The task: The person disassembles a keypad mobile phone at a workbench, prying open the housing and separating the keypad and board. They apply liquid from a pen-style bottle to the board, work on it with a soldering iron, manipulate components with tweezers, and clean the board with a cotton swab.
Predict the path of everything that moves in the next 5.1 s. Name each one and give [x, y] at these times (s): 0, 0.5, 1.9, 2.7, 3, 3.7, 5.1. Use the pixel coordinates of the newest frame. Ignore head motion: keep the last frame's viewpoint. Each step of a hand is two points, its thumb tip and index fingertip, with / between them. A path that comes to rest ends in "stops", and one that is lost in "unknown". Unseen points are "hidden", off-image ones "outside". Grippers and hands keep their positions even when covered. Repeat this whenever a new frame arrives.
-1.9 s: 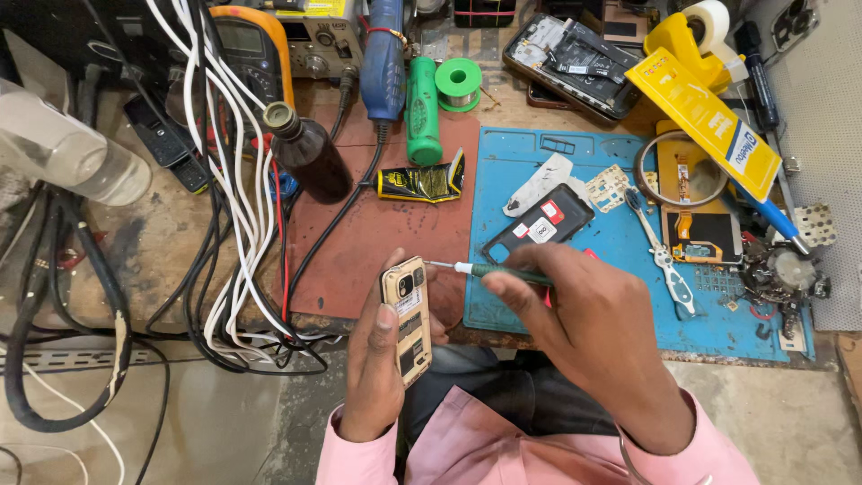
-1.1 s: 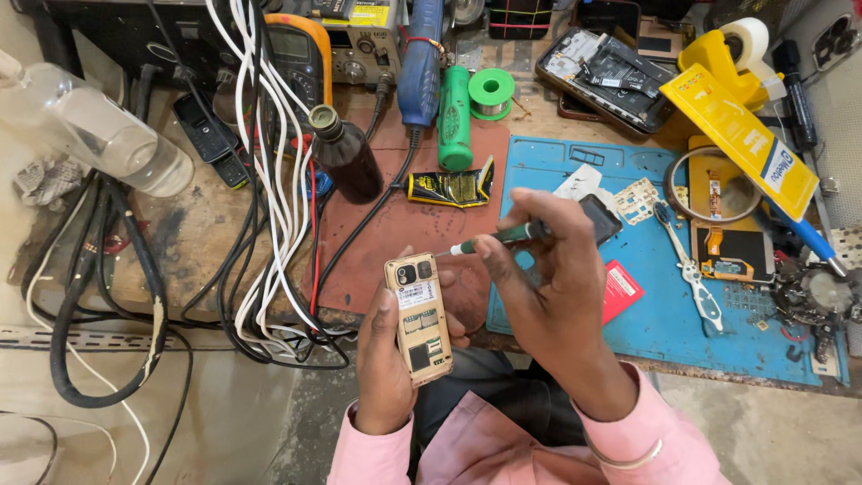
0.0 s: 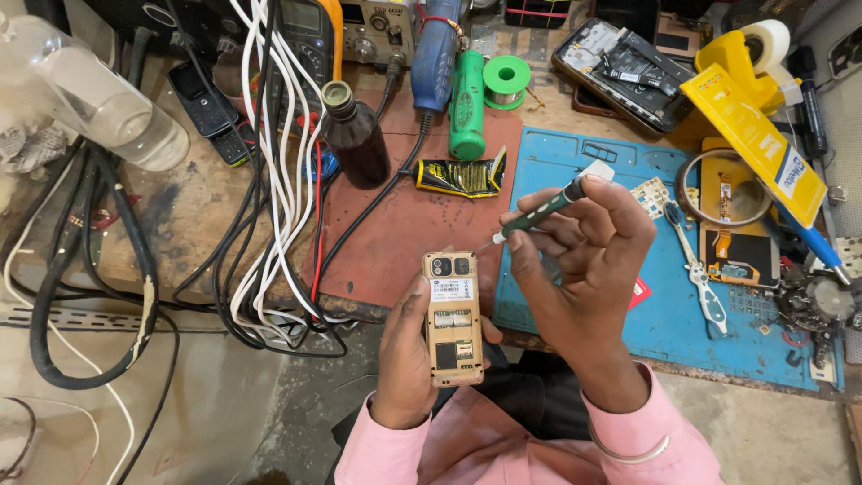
gold keypad phone body: [454, 318] [450, 321] [457, 324] [455, 315] [446, 312] [449, 305] [411, 267]
green precision screwdriver: [536, 214] [685, 194] [672, 239] [640, 272] [606, 324] [512, 381] hidden
left hand: [414, 279]/[457, 252] [412, 282]/[460, 263] [423, 289]/[462, 256] [361, 285]/[456, 244] [335, 295]/[446, 247] [337, 288]/[436, 229] [383, 278]/[386, 211]
right hand: [515, 244]/[589, 195] [652, 217]/[761, 157] [626, 241]/[644, 221] [590, 283]/[690, 237] [560, 342]/[696, 284] [485, 396]/[557, 376] [795, 245]/[822, 224]

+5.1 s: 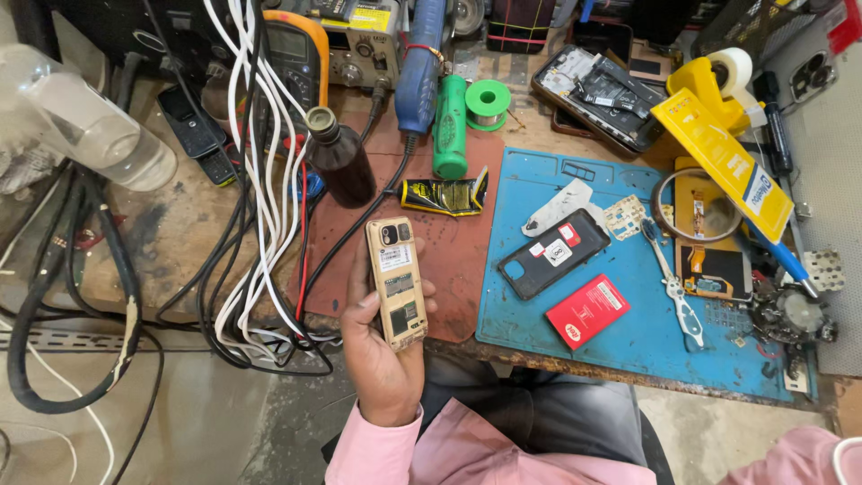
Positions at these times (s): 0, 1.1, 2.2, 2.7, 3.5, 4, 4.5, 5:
gold keypad phone body: [397, 283] [403, 277] [415, 277] [409, 279] [458, 246] [457, 254] stops
green precision screwdriver: hidden [383, 404] [469, 348] [474, 354] [533, 270] [510, 259] [520, 259] [613, 214]
left hand: [370, 294]/[373, 228] [379, 283]/[384, 218] [390, 293]/[392, 234] [387, 294]/[387, 234] [418, 254]/[448, 220] [413, 254]/[462, 225] [422, 260]/[474, 226] [418, 255]/[466, 219]
right hand: [767, 258]/[791, 238] [432, 423]/[398, 370] [478, 372]/[480, 344] [479, 372]/[494, 340] [537, 262]/[592, 208] [485, 283]/[551, 211] [498, 293]/[568, 230] [589, 240]/[690, 177]

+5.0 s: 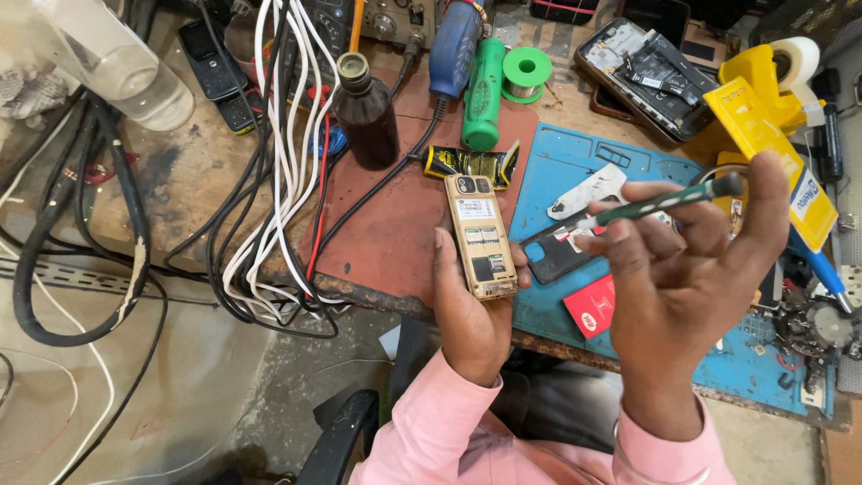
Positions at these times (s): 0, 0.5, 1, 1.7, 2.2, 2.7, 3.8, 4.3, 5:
gold keypad phone body: [480, 236] [479, 239] [487, 237] [489, 243] [504, 254] [505, 254] [428, 255] [435, 249] [462, 265]
green precision screwdriver: [653, 205] [672, 184] [707, 226] [692, 246] stops
black phone front housing: hidden hidden hidden hidden [494, 255] [496, 255] [419, 255] [428, 250] [455, 264]
left hand: [435, 229]/[488, 197] [430, 236]/[476, 202] [453, 235]/[483, 191] [448, 250]/[483, 200] [509, 267]/[472, 193] [512, 266]/[474, 193] [428, 333]/[373, 220] [444, 319]/[418, 234] [443, 339]/[446, 266]
right hand: [619, 231]/[740, 174] [659, 194]/[670, 168] [697, 249]/[720, 214] [717, 282]/[731, 258] [526, 341]/[527, 296] [530, 339]/[529, 301] [442, 313]/[452, 306] [451, 301]/[451, 295] [459, 298]/[467, 243]

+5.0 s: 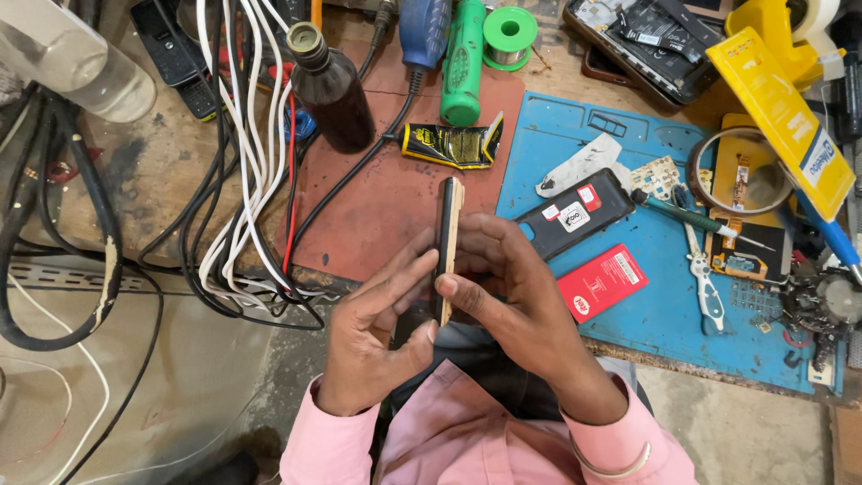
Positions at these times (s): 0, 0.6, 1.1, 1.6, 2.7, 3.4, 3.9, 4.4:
gold keypad phone body: [451, 249] [453, 246] [421, 256] [419, 265] [449, 266] [435, 251] [455, 274] [442, 275]
black phone front housing: [443, 248] [445, 246] [409, 257] hidden [456, 282] [446, 257] [464, 268] [451, 263]
left hand: [435, 326]/[434, 251] [441, 322]/[434, 244] [431, 300]/[371, 169] [385, 236]/[387, 199] [434, 291]/[440, 249] [438, 297]/[440, 263] [458, 289]/[440, 246] [443, 286]/[420, 238]
right hand: [448, 284]/[456, 226] [449, 284]/[458, 215] [455, 338]/[437, 254] [439, 345]/[421, 274] [485, 288]/[475, 250] [447, 306]/[444, 221] [463, 295]/[449, 221] [473, 317]/[452, 219]

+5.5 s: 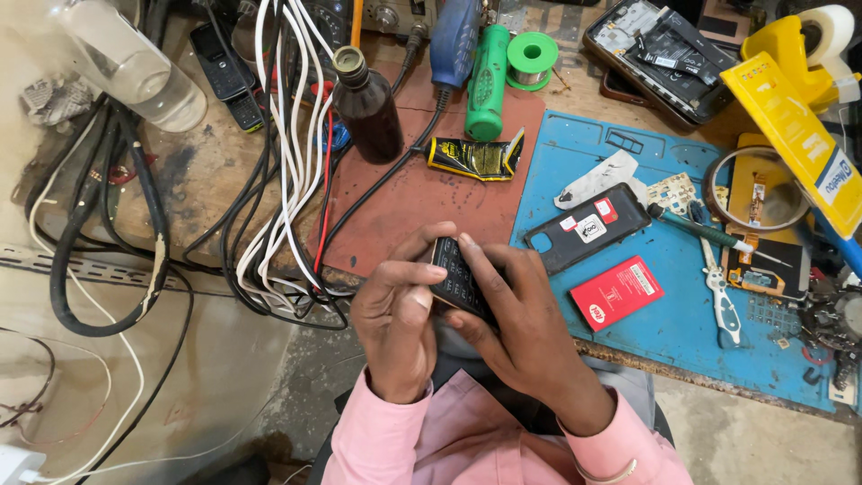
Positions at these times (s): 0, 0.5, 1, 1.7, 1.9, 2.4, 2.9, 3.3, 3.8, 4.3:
gold keypad phone body: [454, 291] [442, 306] [439, 310] [434, 325] [439, 313] [454, 258] [457, 261] [457, 257] [456, 259] [449, 271]
black phone front housing: [467, 279] [454, 299] [451, 302] [437, 322] [446, 307] [463, 264] [465, 263] [465, 261] [464, 262] [457, 270]
black rubber keypad: [454, 275] [433, 301] [428, 306] [414, 334] [427, 320] [456, 300] [460, 300] [460, 295] [458, 297] [455, 304]
left hand: [424, 292]/[434, 279] [399, 272]/[405, 236] [392, 281]/[390, 265] [397, 290]/[424, 241] [402, 278]/[463, 256] [436, 289]/[461, 217] [439, 320]/[451, 279] [435, 309]/[448, 280] [435, 307]/[430, 232] [429, 284]/[414, 217]
right hand: [447, 317]/[467, 238] [434, 343]/[444, 262] [438, 343]/[427, 270] [435, 363]/[405, 295] [462, 338]/[422, 276] [436, 345]/[456, 206] [448, 333]/[472, 207] [442, 337]/[470, 208] [443, 339]/[473, 211] [439, 342]/[471, 226]

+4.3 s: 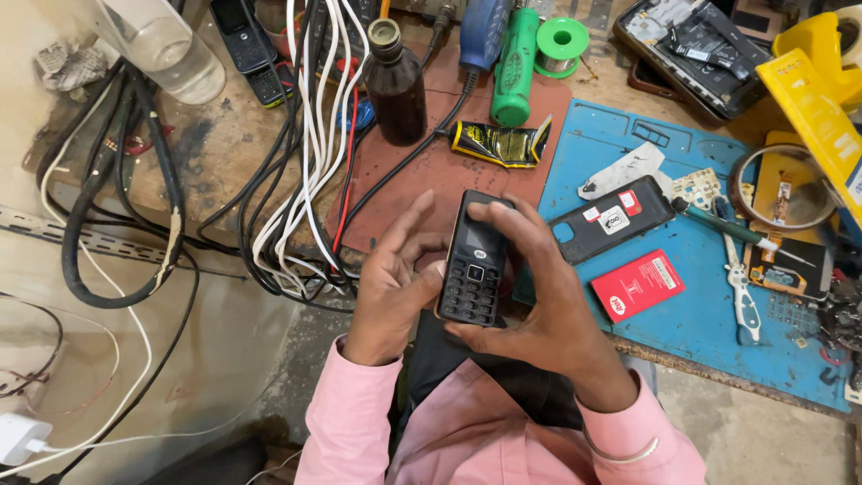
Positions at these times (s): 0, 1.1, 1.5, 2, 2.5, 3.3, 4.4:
gold keypad phone body: [465, 259] [458, 232] [451, 227] [452, 226] [449, 226] [447, 228] [456, 241]
black phone front housing: [475, 257] [524, 208] [553, 211] [649, 127] [633, 131] stops
black rubber keypad: [470, 292] [459, 265] [456, 259] [460, 257] [463, 255] [666, 130] [658, 131]
white keypad dome sheet: hidden hidden hidden hidden hidden [461, 259] [479, 254]
left hand: [443, 272]/[430, 203] [430, 259]/[428, 190] [423, 258]/[421, 182] [427, 258]/[421, 187] [432, 268]/[412, 196] [431, 267]/[410, 197] [437, 280]/[429, 203]
right hand: [453, 330]/[494, 212] [557, 233]/[566, 213] [587, 218]/[621, 187] [658, 174]/[715, 137] [469, 261]/[490, 236] [672, 156]/[718, 118] [501, 265]/[527, 217]

